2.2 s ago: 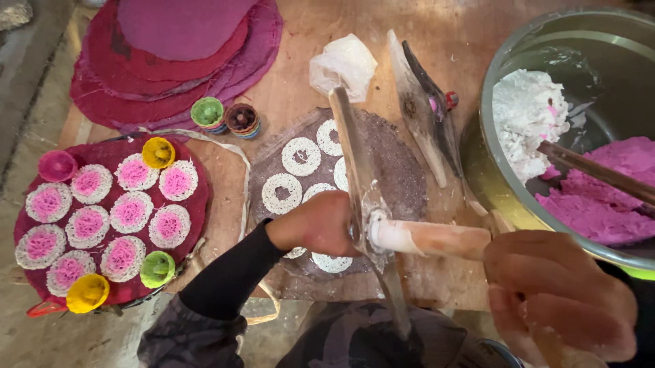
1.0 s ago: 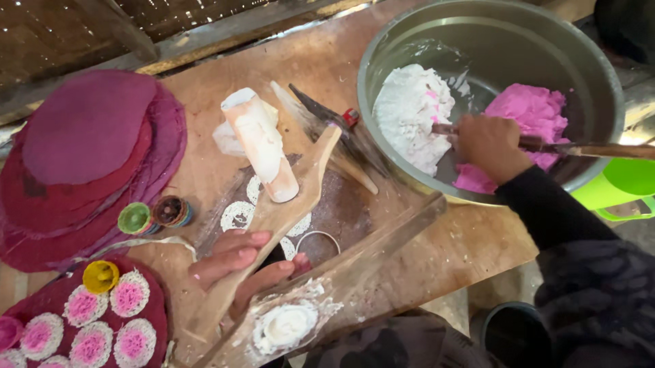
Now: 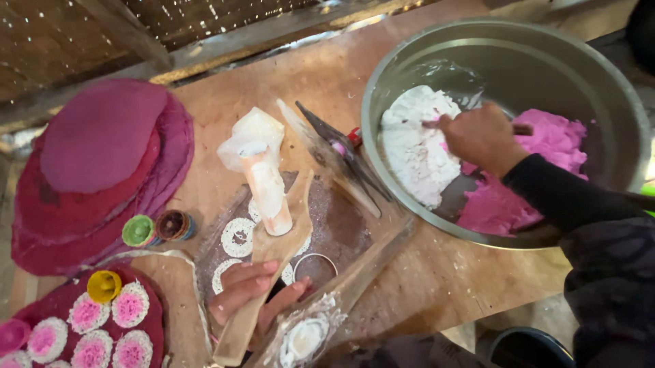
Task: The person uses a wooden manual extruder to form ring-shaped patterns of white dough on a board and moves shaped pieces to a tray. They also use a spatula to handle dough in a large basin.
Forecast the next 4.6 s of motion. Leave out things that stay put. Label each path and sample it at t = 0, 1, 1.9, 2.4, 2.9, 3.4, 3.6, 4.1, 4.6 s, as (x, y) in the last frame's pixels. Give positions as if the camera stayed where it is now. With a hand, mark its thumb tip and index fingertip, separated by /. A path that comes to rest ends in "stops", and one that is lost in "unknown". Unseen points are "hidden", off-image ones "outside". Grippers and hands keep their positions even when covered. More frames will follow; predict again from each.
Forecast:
wooden extruder barrel with dark handles: (307, 332) (353, 176) (324, 144) (157, 266) (171, 268) (296, 312) (337, 314) (339, 227) (343, 218)
wooden plunger with pale handle: (276, 227) (282, 137) (262, 129) (271, 230) (344, 298) (369, 282) (346, 303) (371, 215) (377, 214)
wooden-handled dough spatula: (473, 127) (454, 143) (410, 172) (447, 170) (464, 185) stops
round gray-purple mesh mat with white dough rings: (285, 245) (285, 245) (285, 245) (285, 245) (285, 245) (285, 245) (285, 245) (285, 245) (290, 265)
left hand: (312, 280)/(290, 281) (350, 170)/(330, 149) (359, 143)/(284, 133) (185, 266)/(188, 234) (218, 275)/(208, 245) (316, 332)/(296, 295) (348, 339)/(337, 320) (330, 300)/(311, 294) (350, 331)/(347, 319)
right hand: (454, 131)/(454, 127) (469, 146)/(458, 138) (425, 188)/(420, 176) (451, 166)/(456, 162) (348, 264)/(308, 264) (375, 325)/(358, 247) (356, 355)/(339, 274) (384, 284)/(369, 261) (380, 263)/(366, 238)

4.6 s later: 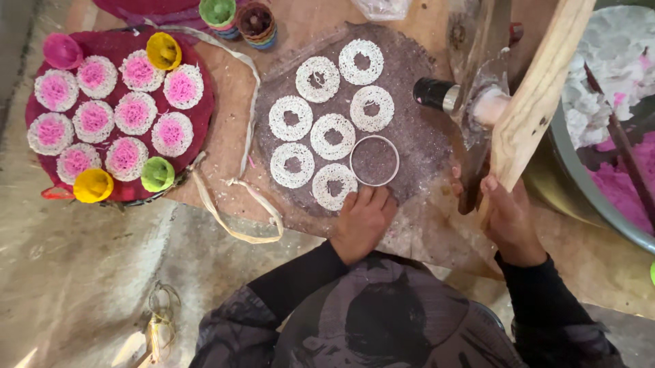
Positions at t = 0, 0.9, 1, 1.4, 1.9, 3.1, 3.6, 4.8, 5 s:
wooden extruder barrel with dark handles: (474, 104) (431, 116) (432, 117) (455, 109) (366, 143) (366, 172) (338, 158) (271, 156) (277, 157)
wooden plunger with pale handle: (522, 123) (478, 119) (477, 120) (499, 120) (433, 144) (393, 152) (372, 141) (294, 123) (292, 122)
thin white ring mold: (375, 160) (366, 174) (368, 172) (363, 173) (346, 167) (346, 167) (346, 167) (335, 168) (333, 166)
left hand: (386, 217)/(389, 205) (259, 112)/(253, 101) (261, 109)/(254, 100) (270, 97)/(265, 90) (230, 28)/outside (260, 97)/(284, 119) (233, 88)/(258, 114) (323, 147)/(298, 116) (322, 148)/(296, 120)
right hand: (487, 177)/(475, 142) (455, 188)/(451, 146) (453, 188)/(447, 155) (467, 183)/(460, 163) (460, 198)/(442, 164) (425, 166)/(458, 191) (392, 164)/(434, 171) (347, 194)/(346, 139) (346, 191)/(347, 135)

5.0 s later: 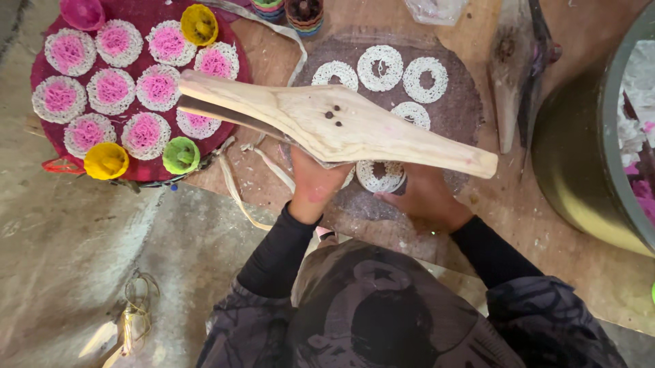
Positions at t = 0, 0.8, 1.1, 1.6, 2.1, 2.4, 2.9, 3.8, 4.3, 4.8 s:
wooden extruder barrel with dark handles: (312, 155) (319, 148) (355, 172) (313, 214) (237, 188) (226, 189) (202, 207) (247, 186) (355, 210) (451, 211)
wooden plunger with pale handle: (333, 121) (328, 113) (390, 152) (338, 187) (222, 152) (202, 159) (158, 189) (223, 153) (378, 187) (542, 207)
thin white ring mold: (381, 172) (431, 173) (490, 178) (490, 178) (490, 178) (490, 178) (411, 202) (397, 185) hidden hidden
round gray-purple mesh mat with white dough rings: (387, 123) (387, 123) (387, 123) (387, 123) (374, 133) (387, 155) (372, 153) (388, 139) stops
left hand: (360, 151)/(336, 119) (362, 148)/(342, 119) (399, 183)/(387, 140) (367, 192)/(358, 162) (273, 166)/(247, 140) (258, 164)/(226, 141) (208, 185)/(176, 172) (273, 162)/(247, 144) (405, 199)/(406, 164) (425, 214)/(451, 184)
right hand: (374, 197)/(383, 141) (406, 194)/(445, 155) (533, 188)/(497, 154) (449, 202)/(452, 194) (439, 223)/(431, 213) (423, 202)/(415, 199) (363, 57)/(365, 49) (400, 225)/(395, 206) (507, 192)/(490, 179) (533, 145)/(581, 106)

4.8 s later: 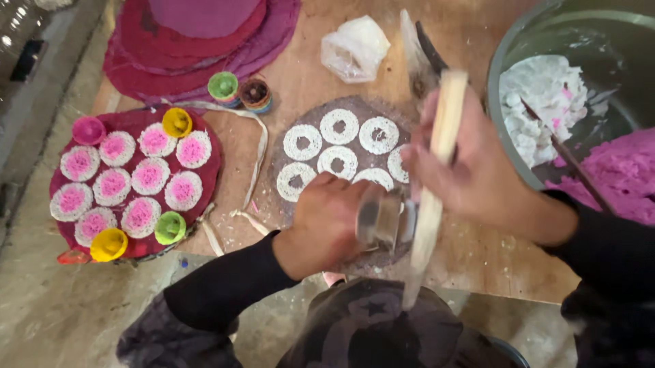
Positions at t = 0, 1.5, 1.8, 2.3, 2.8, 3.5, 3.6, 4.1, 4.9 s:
wooden extruder barrel with dark handles: (387, 220) (397, 224) (362, 243) (390, 224) (392, 197) (393, 209) (394, 209) (401, 194) (419, 112)
wooden plunger with pale handle: (432, 194) (541, 132) (422, 148) (375, 119) (361, 116) (372, 118) (373, 118) (374, 106) (359, 47)
wooden-handled dough spatula: (566, 156) (566, 156) (566, 156) (566, 156) (566, 156) (598, 149) (596, 156) (608, 200) (528, 194)
left hand: (368, 227)/(379, 197) (412, 238)/(402, 151) (418, 195)/(397, 197) (414, 162)/(390, 154) (407, 154)/(376, 154) (403, 176)/(370, 167) (403, 177)/(371, 167) (413, 162)/(383, 147) (415, 101)/(393, 79)
right hand: (409, 149)/(425, 115) (622, 50)/(591, 72) (491, 150)/(472, 151) (416, 209)/(424, 192) (416, 217)/(415, 197) (573, 151)/(581, 146) (571, 159)/(578, 156) (624, 209)/(613, 196) (558, 225)/(560, 195)

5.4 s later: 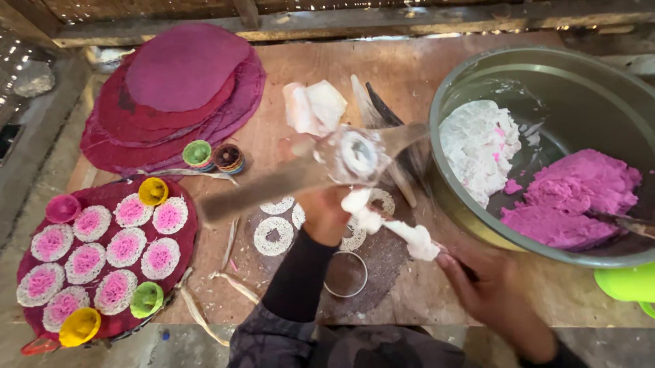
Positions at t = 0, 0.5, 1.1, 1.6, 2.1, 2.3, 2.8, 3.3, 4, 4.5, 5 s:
wooden extruder barrel with dark handles: (353, 158) (229, 193) (279, 175) (353, 276) (353, 250) (342, 261) (341, 275) (354, 278) (329, 279) (343, 254) (303, 255)
wooden plunger with pale handle: (301, 121) (338, 176) (441, 254) (419, 255) (396, 234) (391, 245) (363, 256) (375, 257) (351, 262) (375, 237) (309, 224)
wooden-handled dough spatula: (430, 248) (520, 182) (525, 189) stops
left hand: (343, 167)/(323, 134) (277, 183)/(262, 160) (306, 183)/(298, 148) (365, 301)/(358, 276) (358, 294)/(336, 210) (217, 216)/(282, 179) (245, 226)/(272, 246) (265, 232)/(283, 248) (246, 237)/(262, 252) (366, 261)/(353, 226) (330, 245)/(314, 224)
right hand: (447, 263)/(446, 254) (495, 172)/(513, 177) (454, 249)/(408, 220) (410, 319)/(406, 253) (427, 268)/(408, 278) (418, 265)/(419, 282) (399, 263)/(422, 284) (406, 262)/(447, 288) (381, 269)/(420, 283) (423, 239)/(418, 265) (374, 295)/(348, 294)

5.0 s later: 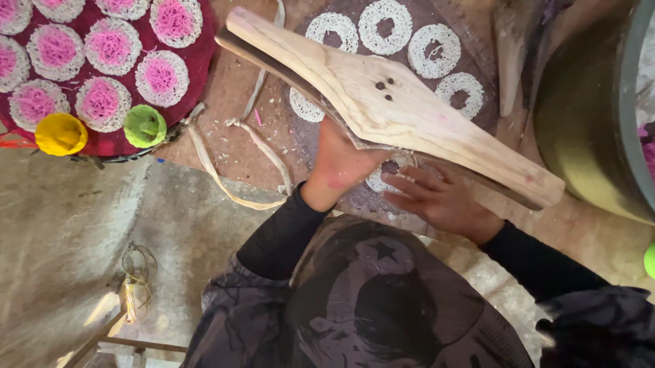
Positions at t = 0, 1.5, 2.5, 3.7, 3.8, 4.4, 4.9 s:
wooden extruder barrel with dark handles: (358, 138) (340, 136) (426, 210) (445, 148) (457, 181) (456, 229) (437, 193)
wooden plunger with pale handle: (381, 100) (351, 95) (495, 257) outside outside (614, 7) (522, 26)
thin white ring mold: (389, 172) (396, 172) (465, 163) stops
left hand: (399, 139)/(386, 102) (383, 141)/(372, 111) (439, 225)/(459, 198) (439, 198)/(453, 151) (460, 220)/(494, 159) (527, 154)/(549, 142) (412, 175)/(431, 82)
right hand: (412, 203)/(385, 193) (402, 202)/(404, 145) outside/(646, 12) outside outside outside outside

